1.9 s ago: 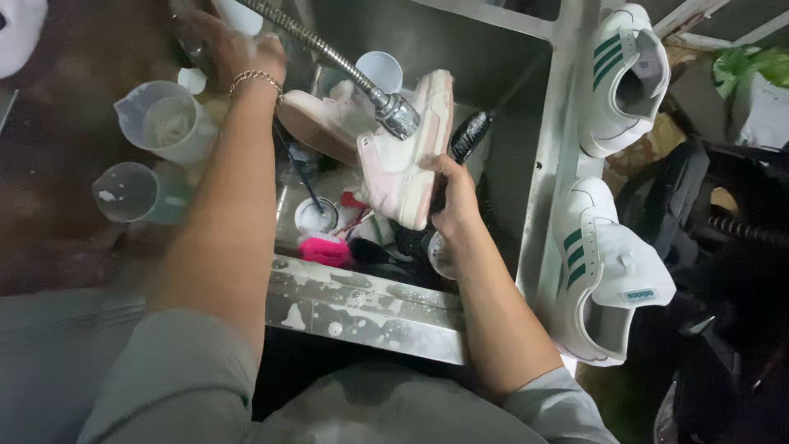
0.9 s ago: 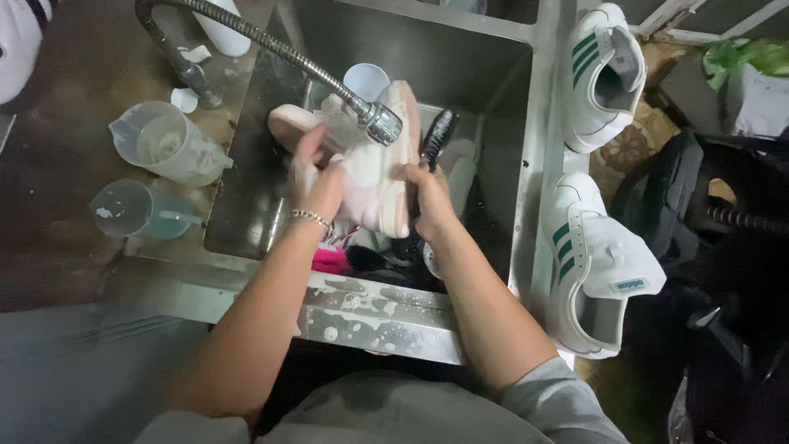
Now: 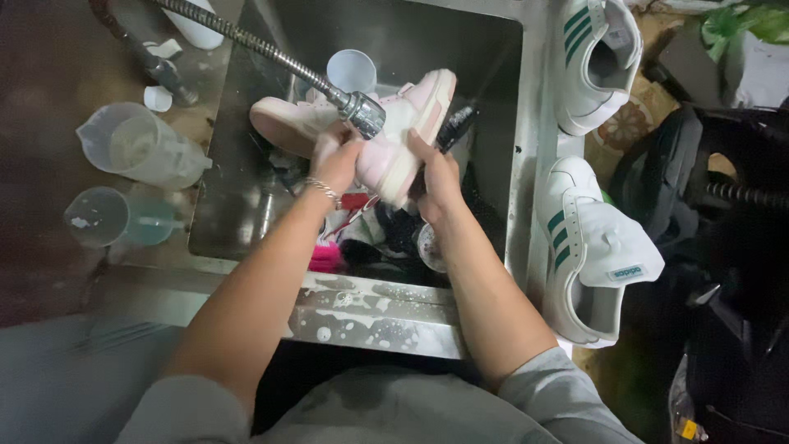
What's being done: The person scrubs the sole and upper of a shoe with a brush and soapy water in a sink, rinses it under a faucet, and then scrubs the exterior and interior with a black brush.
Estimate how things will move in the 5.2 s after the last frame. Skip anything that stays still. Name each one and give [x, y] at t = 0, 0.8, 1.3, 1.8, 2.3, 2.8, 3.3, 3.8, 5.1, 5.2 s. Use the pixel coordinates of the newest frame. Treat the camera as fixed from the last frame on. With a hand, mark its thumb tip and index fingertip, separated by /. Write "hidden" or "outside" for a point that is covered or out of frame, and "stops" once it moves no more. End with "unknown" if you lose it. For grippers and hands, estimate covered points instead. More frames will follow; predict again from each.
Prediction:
pink and white sneaker: [402, 136] [420, 126] [436, 116] [418, 161] [381, 253] [345, 293] [343, 285] [346, 285] [341, 272] [339, 273]
black scrubbing brush: [454, 131] [474, 115] [490, 101] [474, 147] [424, 203] [418, 225] [414, 233] [400, 291] [385, 319] [388, 321]
left hand: [363, 139]/[362, 125] [278, 86]/[267, 78] [203, 101]/[186, 85] [388, 237]/[356, 172] [381, 321]/[342, 244] [337, 361]/[343, 300] [344, 348]/[338, 302] [355, 345]/[348, 294] [348, 338]/[343, 282] [344, 336]/[345, 283]
right hand: [394, 123]/[424, 141] [440, 128]/[426, 124] [459, 121]/[438, 105] [448, 165]/[425, 150] [412, 241]/[372, 233] [409, 232]/[399, 229] [417, 248]/[432, 217] [416, 324]/[419, 292] [407, 334]/[406, 304] [408, 343]/[407, 310]

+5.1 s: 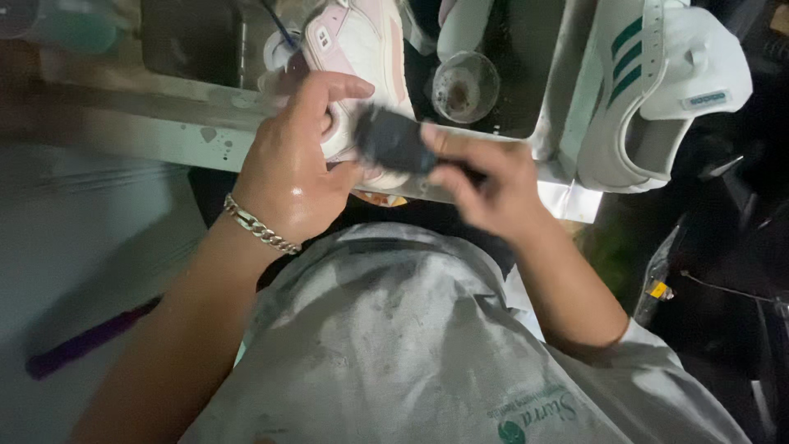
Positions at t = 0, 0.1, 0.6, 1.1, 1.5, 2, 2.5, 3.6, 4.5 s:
pink and white sneaker: [357, 76] [355, 76] [361, 77] [356, 78] [363, 75] [282, 76] [284, 83] [279, 80] [306, 99]
black scrubbing brush: [409, 146] [413, 148] [413, 122] [415, 147] [422, 110] [491, 5] hidden [491, 36] [456, 61]
left hand: [366, 165]/[361, 90] [363, 160]/[363, 90] [363, 165]/[368, 72] [354, 163]/[363, 70] [340, 162]/[364, 63] [304, 170]/[272, 89] [286, 178]/[276, 132] [287, 174]/[254, 85] [318, 200]/[248, 39]
right hand: [436, 163]/[436, 129] [437, 173]/[437, 135] [436, 155]/[437, 115] [437, 175]/[436, 141] [438, 155]/[438, 118] [496, 47]/[509, 5] [428, 0]/outside [505, 13]/[490, 22] [468, 155]/[480, 127]

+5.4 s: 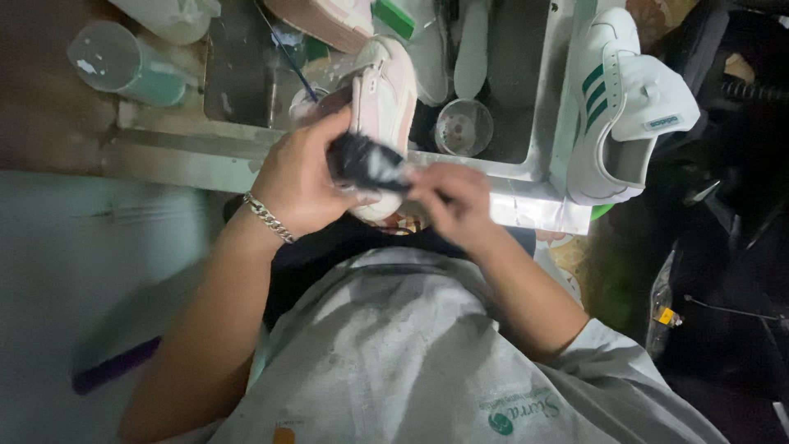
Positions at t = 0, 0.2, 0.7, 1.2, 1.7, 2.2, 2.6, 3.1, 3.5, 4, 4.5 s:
pink and white sneaker: [376, 123] [380, 118] [372, 130] [372, 119] [357, 128] [364, 140] [351, 148] [342, 176] [344, 175] [340, 191] [343, 204]
black scrubbing brush: [380, 168] [380, 152] [410, 104] [362, 167] [399, 110] [418, 115] [471, 86] [471, 100] [471, 110] [432, 120] [424, 101]
left hand: [382, 200]/[367, 132] [384, 191]/[366, 130] [380, 192]/[356, 134] [375, 193]/[341, 123] [357, 188]/[338, 132] [361, 210]/[345, 157] [324, 232]/[338, 196] [347, 224]/[341, 207] [338, 195]/[324, 193] [347, 245]/[347, 255] [344, 191]/[339, 195]
right hand: [404, 187]/[407, 181] [411, 164]/[411, 156] [422, 140]/[420, 136] [397, 171]/[397, 167] [420, 134]/[418, 130] [439, 136]/[438, 126] [488, 118]/[490, 111] [474, 138]/[473, 140] [482, 133]/[488, 119] [409, 161]/[438, 140] [399, 163]/[438, 115]

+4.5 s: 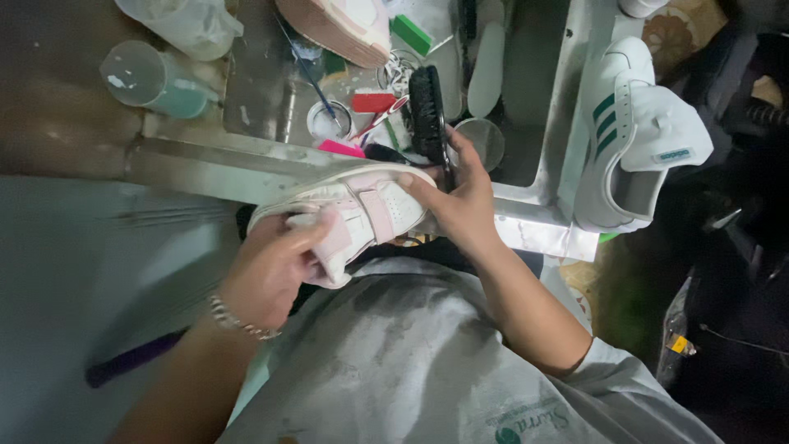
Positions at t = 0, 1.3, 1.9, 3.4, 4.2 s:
pink and white sneaker: [345, 220] [382, 136] [384, 136] [387, 124] [474, 23]
black scrubbing brush: [430, 121] [420, 136] [415, 120] [458, 135] [413, 144]
left hand: [345, 208]/[342, 210] [415, 197]/[413, 166] [416, 199]/[411, 175] [406, 188]/[406, 195] [342, 26]/[428, 27]
right hand: [402, 181]/[444, 134] [459, 160]/[458, 154] [452, 133]/[453, 131] [460, 159]/[461, 153] [456, 163]/[456, 161]

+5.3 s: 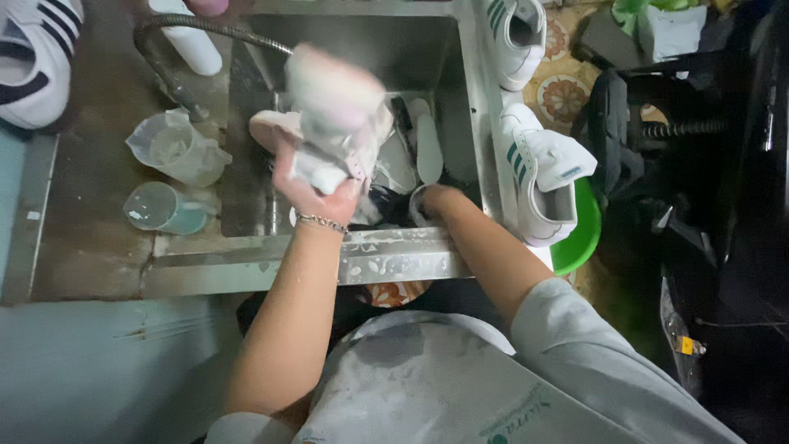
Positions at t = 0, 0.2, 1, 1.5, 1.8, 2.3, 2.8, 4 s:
pink and white sneaker: [335, 117] [362, 114] [384, 198] [381, 198] [377, 197] [364, 200] [328, 201] [327, 193]
black scrubbing brush: hidden hidden [412, 181] [420, 159] [418, 163] [404, 189] [340, 211] [345, 195]
left hand: [289, 114]/[300, 99] [317, 120]/[328, 113] [376, 203]/[383, 192] [367, 204]/[376, 196] [363, 207]/[371, 195] [338, 221]/[350, 208] [282, 206]/[298, 191] [276, 153]/[302, 151]
right hand: [433, 203]/[435, 204] [436, 209]/[437, 209] [430, 195]/[429, 185] [437, 177]/[435, 181] [432, 185]/[430, 190] [421, 204]/[418, 205] [376, 207]/[373, 210] [366, 215]/[365, 212]

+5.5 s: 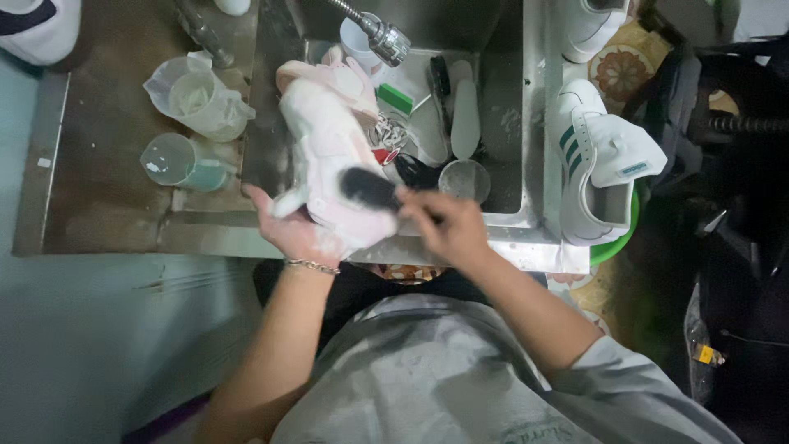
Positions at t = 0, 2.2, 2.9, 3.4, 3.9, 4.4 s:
pink and white sneaker: [330, 166] hidden hidden [384, 163] [369, 141] [340, 151]
black scrubbing brush: [380, 194] [448, 181] [434, 167] [465, 133] [388, 187] [375, 189]
right hand: [397, 213]/[399, 210] [450, 207]/[447, 194] [456, 197]/[458, 177] [477, 180]/[472, 174] [421, 199]/[422, 210] [402, 201]/[398, 192]

